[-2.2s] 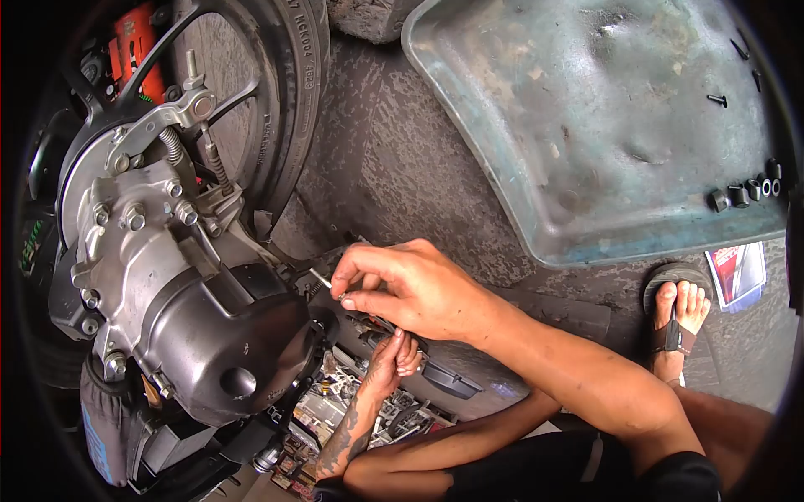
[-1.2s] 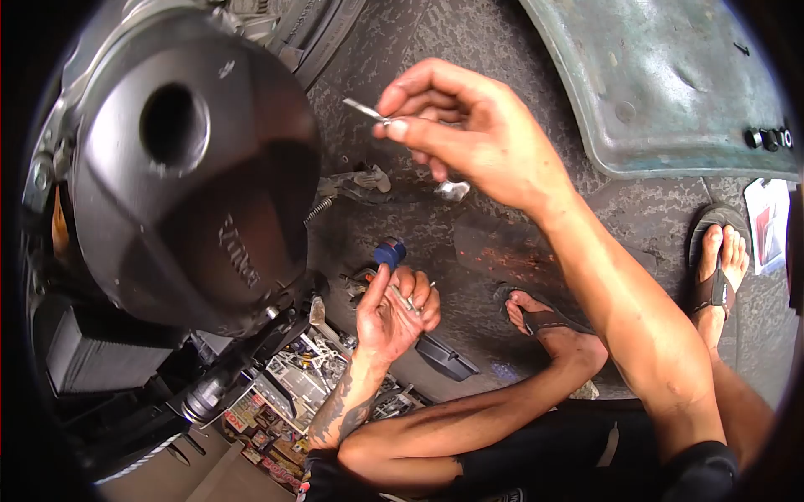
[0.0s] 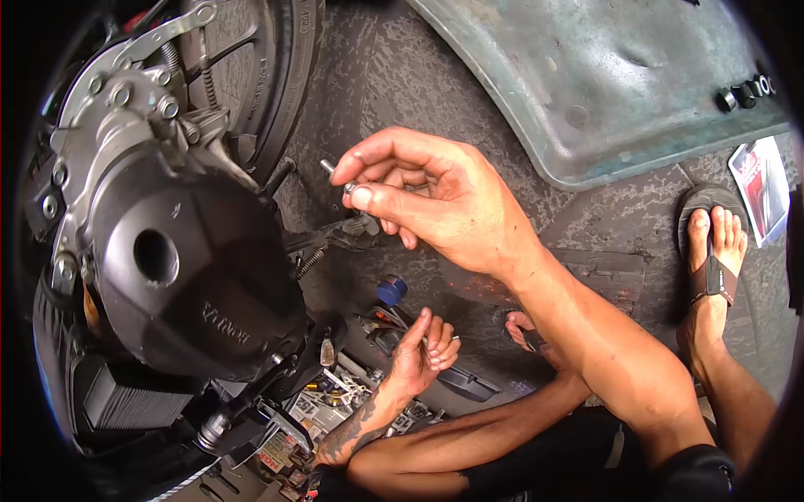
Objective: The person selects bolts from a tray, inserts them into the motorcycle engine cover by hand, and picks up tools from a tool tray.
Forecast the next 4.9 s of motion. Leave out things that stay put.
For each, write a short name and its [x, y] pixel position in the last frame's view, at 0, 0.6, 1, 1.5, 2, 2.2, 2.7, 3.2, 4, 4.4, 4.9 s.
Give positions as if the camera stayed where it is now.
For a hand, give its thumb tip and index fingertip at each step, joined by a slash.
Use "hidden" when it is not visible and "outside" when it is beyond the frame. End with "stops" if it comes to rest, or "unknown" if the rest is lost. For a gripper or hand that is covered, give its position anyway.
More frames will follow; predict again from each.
long silver bolt: [335, 174] [270, 160] [287, 205] [297, 233] [280, 216] [274, 209] hidden hidden hidden hidden hidden
handful of silver bolts: [452, 339] [338, 299] [335, 291] [332, 297] [332, 293] [352, 298] [364, 326] [352, 318] hidden hidden hidden
left hand: [423, 308]/[428, 345] [301, 290]/[294, 258] [299, 284]/[314, 303] [300, 288]/[306, 262] [297, 282]/[311, 300] [317, 288]/[327, 259] [334, 311]/[355, 297] [322, 296]/[350, 273] [301, 296]/[315, 280] [294, 296]/[319, 313] [304, 303]/[314, 292]
right hand: [363, 196]/[355, 181] [302, 173]/[295, 159] [323, 221]/[313, 211] [315, 229]/[306, 218] [300, 219]/[297, 207] [289, 214]/[295, 198] [355, 244]/[354, 235] [374, 318]/[372, 306] [322, 274]/[319, 269] [313, 278]/[319, 269] [321, 292]/[327, 294]

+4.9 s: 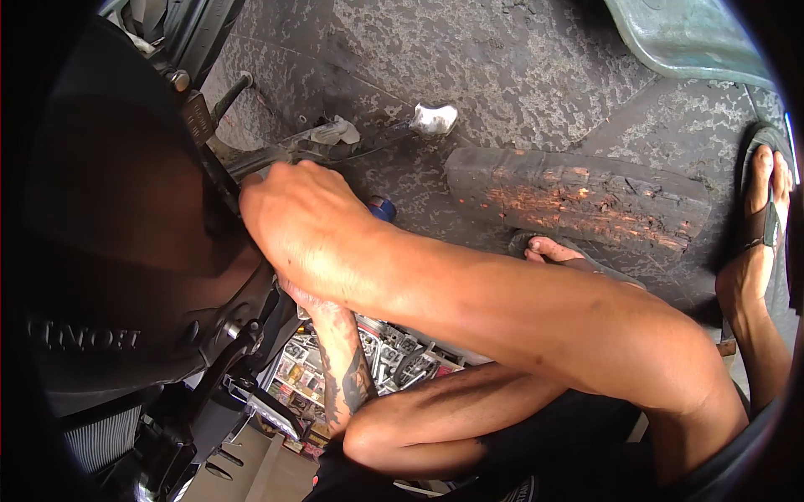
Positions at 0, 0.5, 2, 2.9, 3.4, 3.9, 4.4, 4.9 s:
left hand: [264, 243]/[275, 225] [270, 247]/[281, 218] [264, 241]/[283, 208] [258, 238]/[278, 212] [259, 233]/[266, 237] [258, 232]/[276, 232] [251, 226]/[266, 205] [264, 230]/[280, 206]
right hand: [279, 223]/[288, 224] [276, 240]/[268, 196] [278, 225]/[306, 227] [310, 255]/[308, 243] [283, 234]/[290, 232] [266, 229]/[277, 213] [264, 238]/[280, 225] [265, 229]/[275, 217]

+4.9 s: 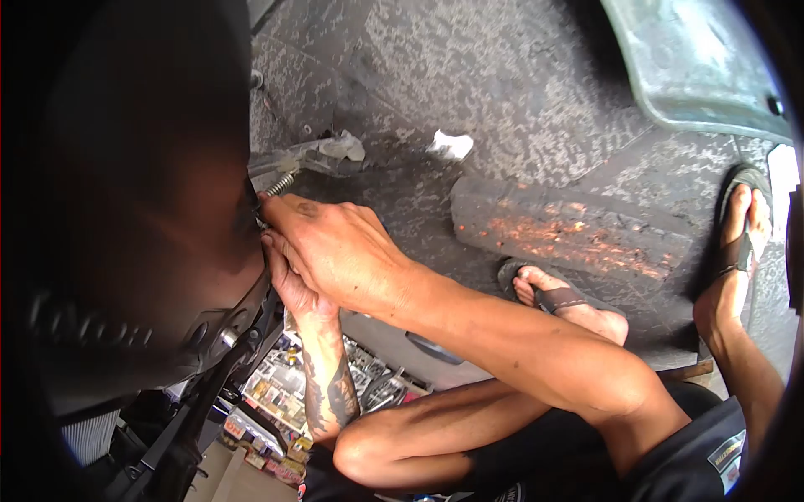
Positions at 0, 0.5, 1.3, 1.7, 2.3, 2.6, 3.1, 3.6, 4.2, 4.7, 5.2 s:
handful of silver bolts: hidden hidden hidden [417, 235] [394, 245] [415, 197] [419, 202] [423, 206] [427, 284] [476, 336] [457, 351]
silver bolt: hidden hidden hidden [434, 227] [360, 190] [248, 191] hidden hidden hidden hidden hidden
left hand: [264, 234]/[285, 212] [312, 286]/[325, 255] [367, 257]/[437, 216] [377, 218]/[428, 183] [344, 196]/[371, 186] [356, 197]/[379, 188] [366, 220]/[381, 194] [388, 223]/[408, 204] [396, 254]/[418, 249] [455, 312]/[473, 330] [436, 330]/[454, 346]
right hand: [276, 232]/[288, 221] [262, 238]/[275, 219] [442, 262]/[432, 241] [439, 243]/[435, 217] [356, 189]/[364, 170] [267, 199]/[271, 174] [260, 182]/[270, 167] [261, 173]/[270, 152] [274, 183]/[256, 166] [277, 192]/[271, 187] [266, 179]/[263, 149]

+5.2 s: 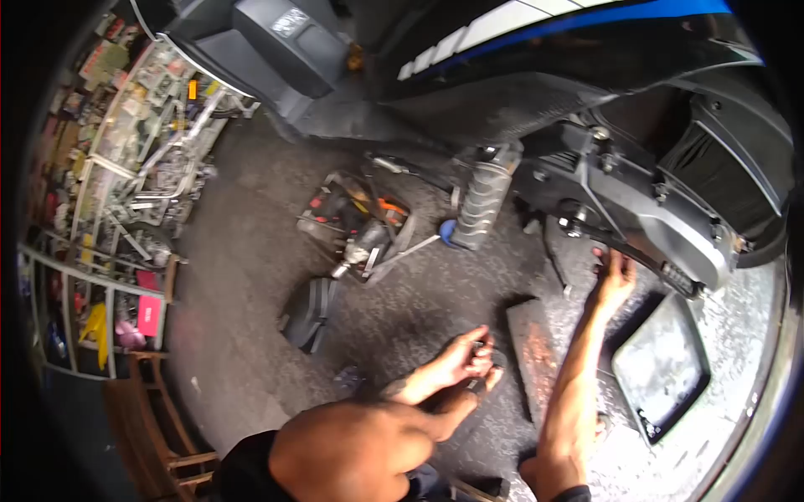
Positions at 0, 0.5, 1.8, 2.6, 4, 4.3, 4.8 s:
handful of silver bolts: [479, 348] [478, 328] hidden hidden hidden hidden hidden
left hand: [487, 326]/[489, 344] [480, 300]/[496, 312] [514, 314]/[517, 298] [488, 190]/[486, 179] [486, 182]/[493, 170] stops
right hand: [615, 246]/[619, 242] [616, 240]/[599, 234] [525, 316]/[515, 319] [532, 335]/[523, 346] [525, 351]/[520, 362] stops

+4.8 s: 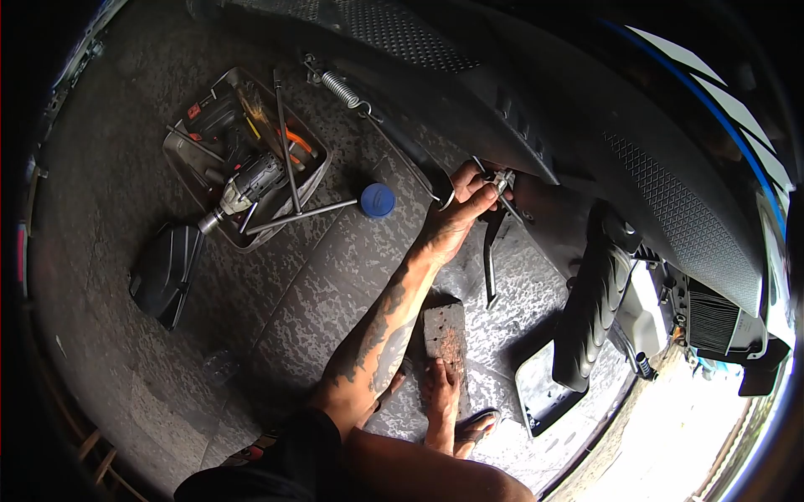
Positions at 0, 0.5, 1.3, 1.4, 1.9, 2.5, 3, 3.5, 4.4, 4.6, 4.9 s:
left hand: [494, 186]/[501, 166] [495, 190]/[499, 179] [497, 185]/[494, 182] [502, 185]/[498, 181] [515, 174]/[508, 165] [502, 170]/[497, 154] [510, 202]/[515, 196] [497, 184]/[500, 179] [498, 180]/[499, 170] [499, 179]/[505, 169] [500, 179]/[505, 164]
right hand: [441, 359]/[430, 370] [442, 359]/[432, 370] [439, 364]/[425, 373] [437, 365]/[424, 375] [423, 369]/[407, 379] [430, 372]/[422, 389] [437, 370]/[430, 384] [457, 366]/[444, 375] [525, 299]/[511, 289] [561, 270]/[556, 263] [563, 257]/[562, 265]

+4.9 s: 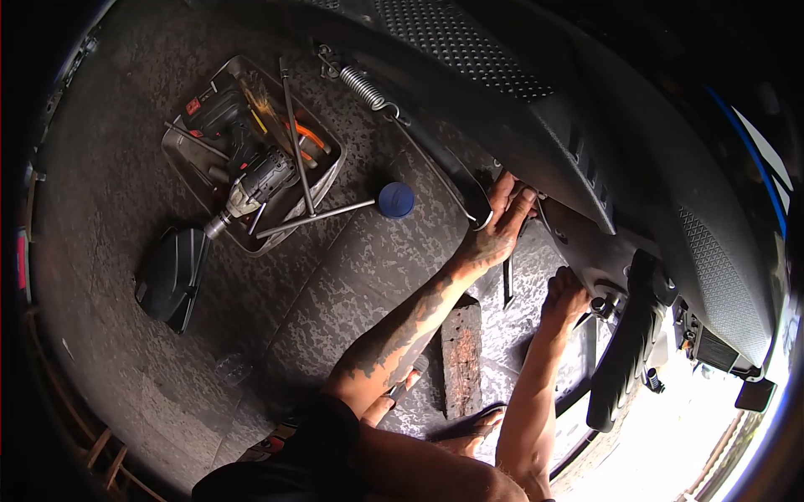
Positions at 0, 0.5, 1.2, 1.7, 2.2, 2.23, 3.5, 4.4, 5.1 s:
left hand: [533, 191]/[536, 174] [539, 206]/[533, 172] [535, 188]/[538, 164] [535, 191]/[540, 171] [538, 191]/[541, 171] [537, 191]/[541, 174] [475, 304]/[484, 319] [606, 297]/[595, 297] [589, 464]/[588, 441]
right hand: [584, 265]/[582, 273] [583, 266]/[579, 271] [586, 268]/[578, 274] [591, 265]/[580, 273] [584, 266]/[577, 275] [583, 267]/[577, 275] [525, 358]/[529, 342] [621, 296]/[624, 276] [643, 268]/[648, 255]

